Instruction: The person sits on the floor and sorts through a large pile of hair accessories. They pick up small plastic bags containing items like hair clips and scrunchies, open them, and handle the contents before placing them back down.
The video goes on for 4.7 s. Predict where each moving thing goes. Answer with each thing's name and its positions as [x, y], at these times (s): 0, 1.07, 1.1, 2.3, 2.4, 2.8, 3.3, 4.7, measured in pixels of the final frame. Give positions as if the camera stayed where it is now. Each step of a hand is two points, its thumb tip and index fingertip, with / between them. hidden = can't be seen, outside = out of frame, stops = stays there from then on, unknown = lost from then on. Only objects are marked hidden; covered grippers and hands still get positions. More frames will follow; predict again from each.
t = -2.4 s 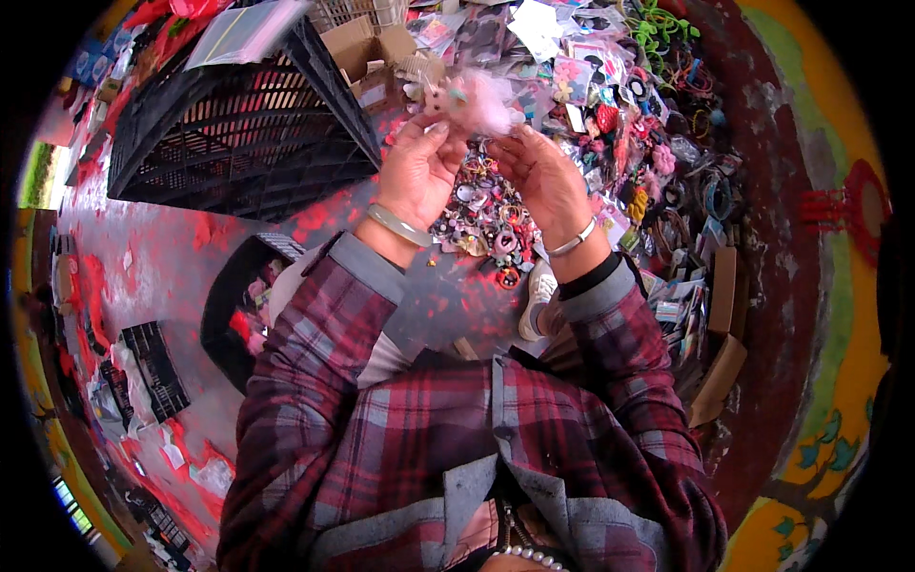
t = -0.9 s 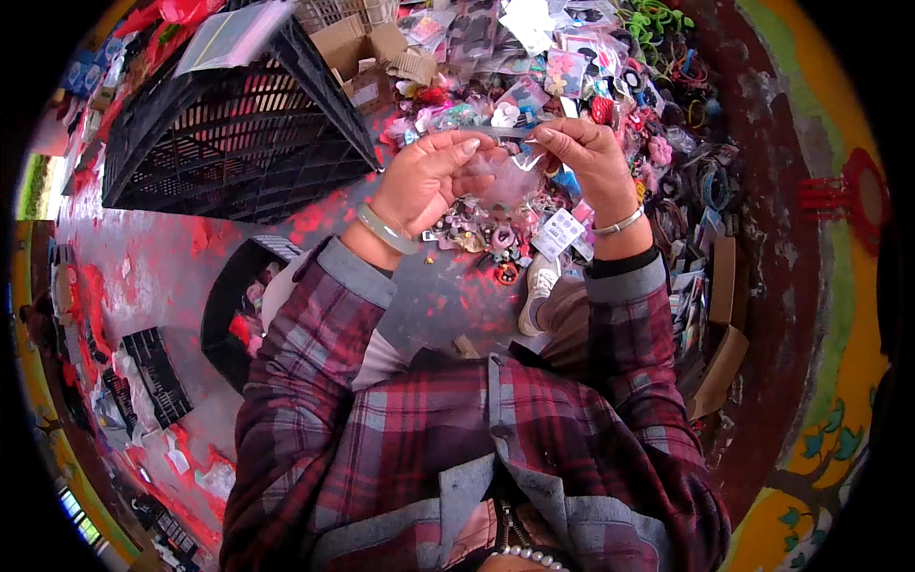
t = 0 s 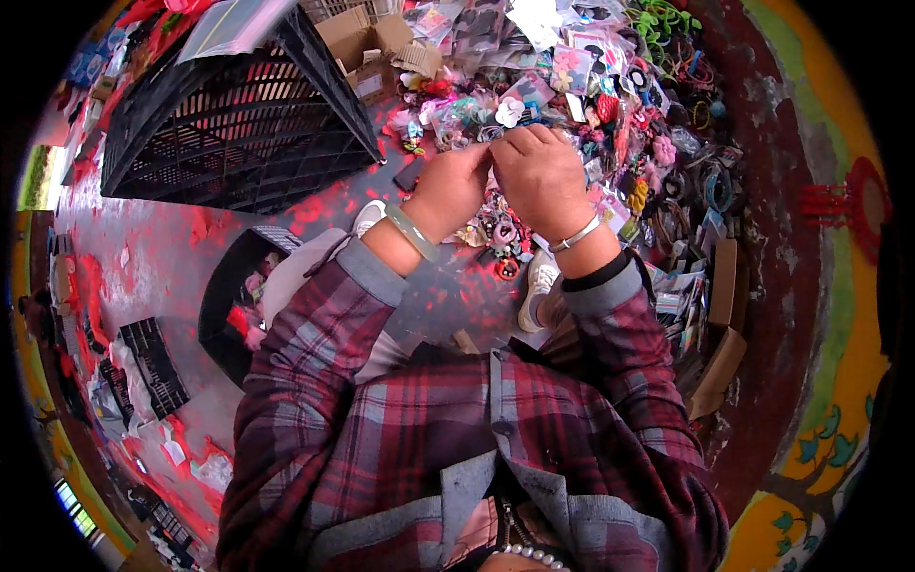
clear bag with fluffy pink hair accessory: hidden hidden hidden [483, 157] [466, 144] [450, 133] [459, 136] [502, 167]
thin clear adhesive backing strip: hidden hidden hidden [587, 116] [611, 113] [475, 234] hidden hidden
left hand: [489, 158]/[502, 152] [487, 160]/[498, 157] [487, 162]/[497, 158] [447, 121]/[467, 122] [432, 115]/[453, 115] [410, 103]/[430, 103] [421, 105]/[441, 105] [466, 133]/[482, 122]
right hand: [505, 161]/[504, 156] [502, 162]/[500, 156] [502, 164]/[501, 159] [631, 111]/[624, 109] [646, 110]/[635, 107] [493, 237]/[485, 232] [523, 159]/[522, 161] [539, 127]/[525, 124]

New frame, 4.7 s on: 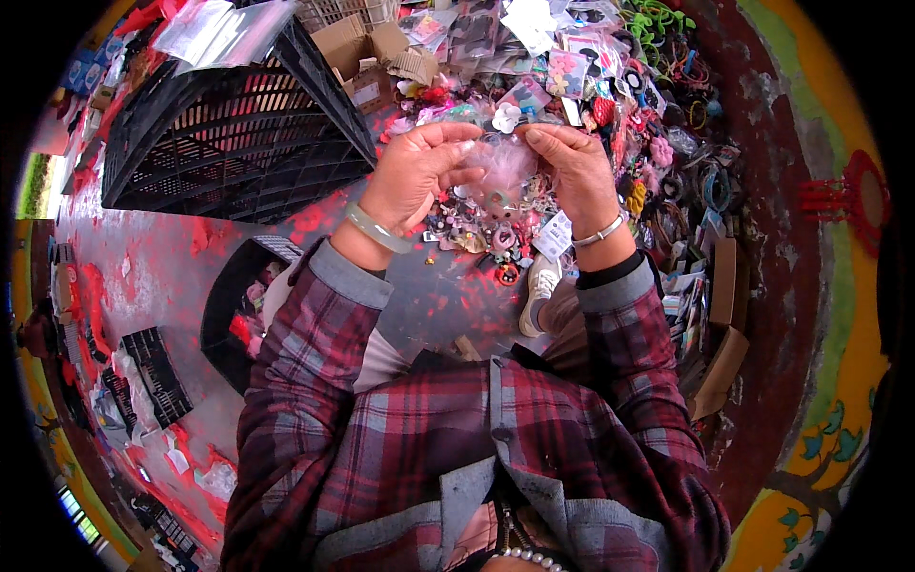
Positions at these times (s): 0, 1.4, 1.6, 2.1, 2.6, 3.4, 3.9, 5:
clear bag with fluffy pink hair accessory: [499, 174] [499, 188] [493, 179] [495, 197] [487, 189] [467, 164] [320, 173] [275, 288]
left hand: [463, 141]/[478, 131] [468, 144]/[478, 125] [464, 142]/[472, 115] [487, 175]/[495, 157] [476, 157]/[482, 161] [436, 125]/[442, 130] [250, 191]/[261, 181] [272, 313]/[267, 315]
right hand: [534, 134]/[521, 131] [551, 145]/[538, 144] [563, 134]/[549, 131] [509, 178]/[513, 168] [514, 173]/[517, 166] [545, 147]/[542, 160] [484, 324]/[477, 309] [509, 312]/[515, 312]

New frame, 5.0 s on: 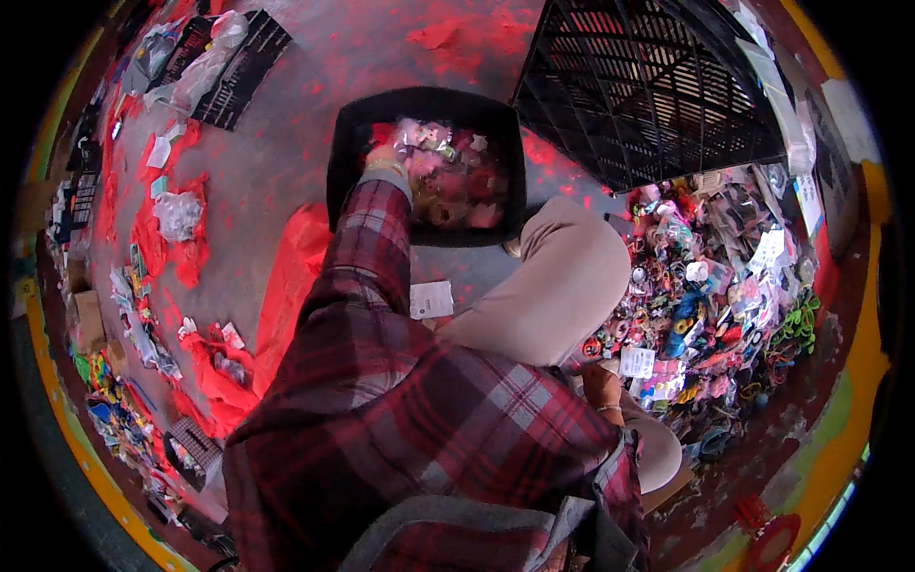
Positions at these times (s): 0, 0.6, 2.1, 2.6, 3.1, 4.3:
clear bag with fluffy pink hair accessory: [423, 146] [490, 174] hidden hidden hidden hidden
left hand: [399, 161]/[391, 156] [457, 131]/[465, 124] [681, 288]/[693, 279] [643, 294]/[654, 280] [658, 306]/[670, 294] [668, 324]/[678, 308]
right hand: [586, 371]/[587, 374] [692, 345]/[678, 332] [692, 354]/[693, 348] [597, 322]/[592, 322] [629, 290]/[627, 288] [653, 254]/[663, 258]

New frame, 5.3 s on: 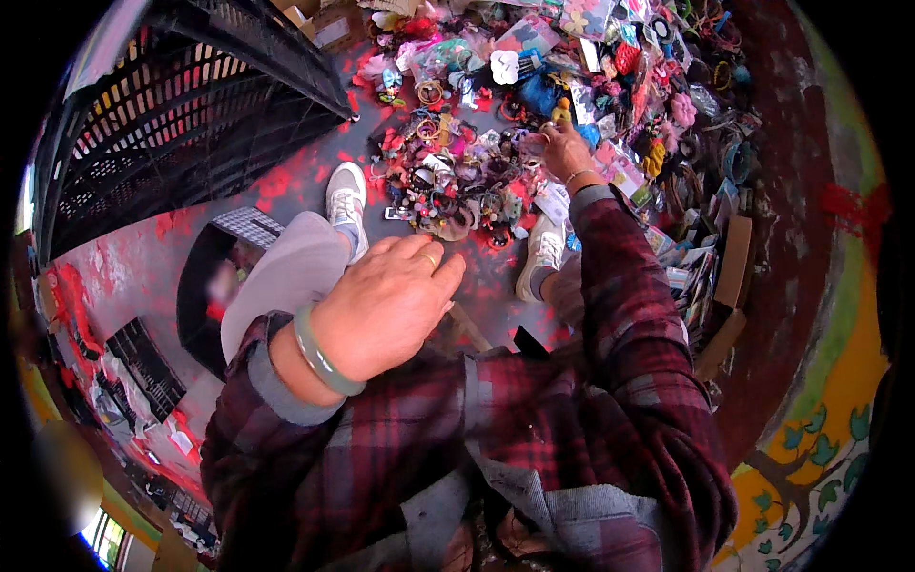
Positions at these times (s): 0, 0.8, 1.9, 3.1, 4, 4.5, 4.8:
red fabric hair accessory: hidden hidden hidden hidden [587, 239] [550, 221] [525, 223]
left hand: [440, 305]/[456, 261] [424, 295]/[437, 251] [435, 306]/[447, 268] [432, 304]/[444, 264] [435, 183]/[436, 166] unknown
right hand: [541, 149]/[536, 134] [474, 172]/[470, 161] [507, 170]/[525, 165] [472, 154]/[482, 149] [646, 235]/[555, 169] [546, 192]/[524, 138] [526, 195]/[498, 148]

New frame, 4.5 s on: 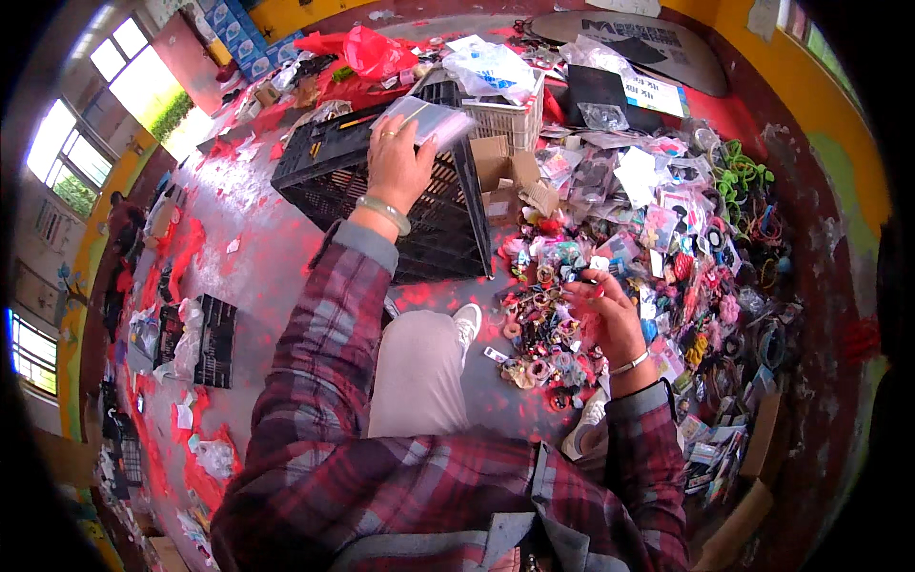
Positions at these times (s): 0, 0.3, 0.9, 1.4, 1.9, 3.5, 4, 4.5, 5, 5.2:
red fabric hair accessory: [592, 320] [580, 321] [565, 322] [560, 325] [560, 328] hidden [483, 168] [582, 260] [627, 307] [623, 312]
empty clear plastic bag: hidden hidden hidden hidden hidden [453, 126] [460, 135] [574, 225] [604, 270] [597, 263]
left hand: [431, 141]/[413, 122] [438, 140]/[428, 141] [446, 132]/[433, 129] [438, 131]/[435, 134] [438, 139]/[431, 132] [445, 143]/[441, 134] [443, 145]/[413, 113] [445, 168]/[422, 127] [544, 238]/[584, 263] [540, 218]/[562, 216]
right hand: [592, 302]/[586, 275] [582, 304]/[574, 279] [569, 308]/[561, 288] [563, 312]/[553, 294] [561, 314]/[551, 296] [451, 136]/[460, 137] [479, 144]/[477, 153] [589, 223]/[567, 216] [637, 271]/[618, 259] [627, 276]/[615, 275]

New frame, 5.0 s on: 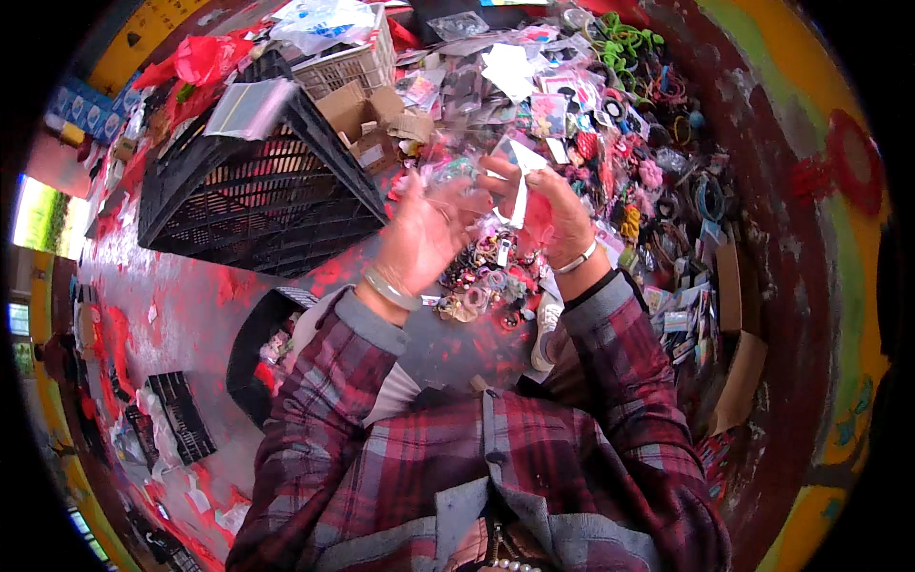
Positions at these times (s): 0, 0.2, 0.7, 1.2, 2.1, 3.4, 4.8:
red fabric hair accessory: [536, 214] [534, 221] [521, 224] [516, 218] [524, 226] [509, 216] [512, 207]
empty clear plastic bag: [493, 183] [484, 178] [446, 175] [443, 165] [488, 205] [473, 216] [478, 212]
left hand: [412, 173]/[469, 183] [400, 154]/[426, 140] [385, 150]/[400, 124] [381, 156]/[384, 133] [471, 202]/[478, 186] [465, 211]/[464, 209] [471, 209]/[464, 210]
right hand: [533, 171]/[506, 165] [524, 180]/[510, 183] [501, 192]/[499, 198] [504, 184]/[502, 194] [513, 179]/[506, 189] [483, 215]/[483, 209] [485, 207]/[486, 203]

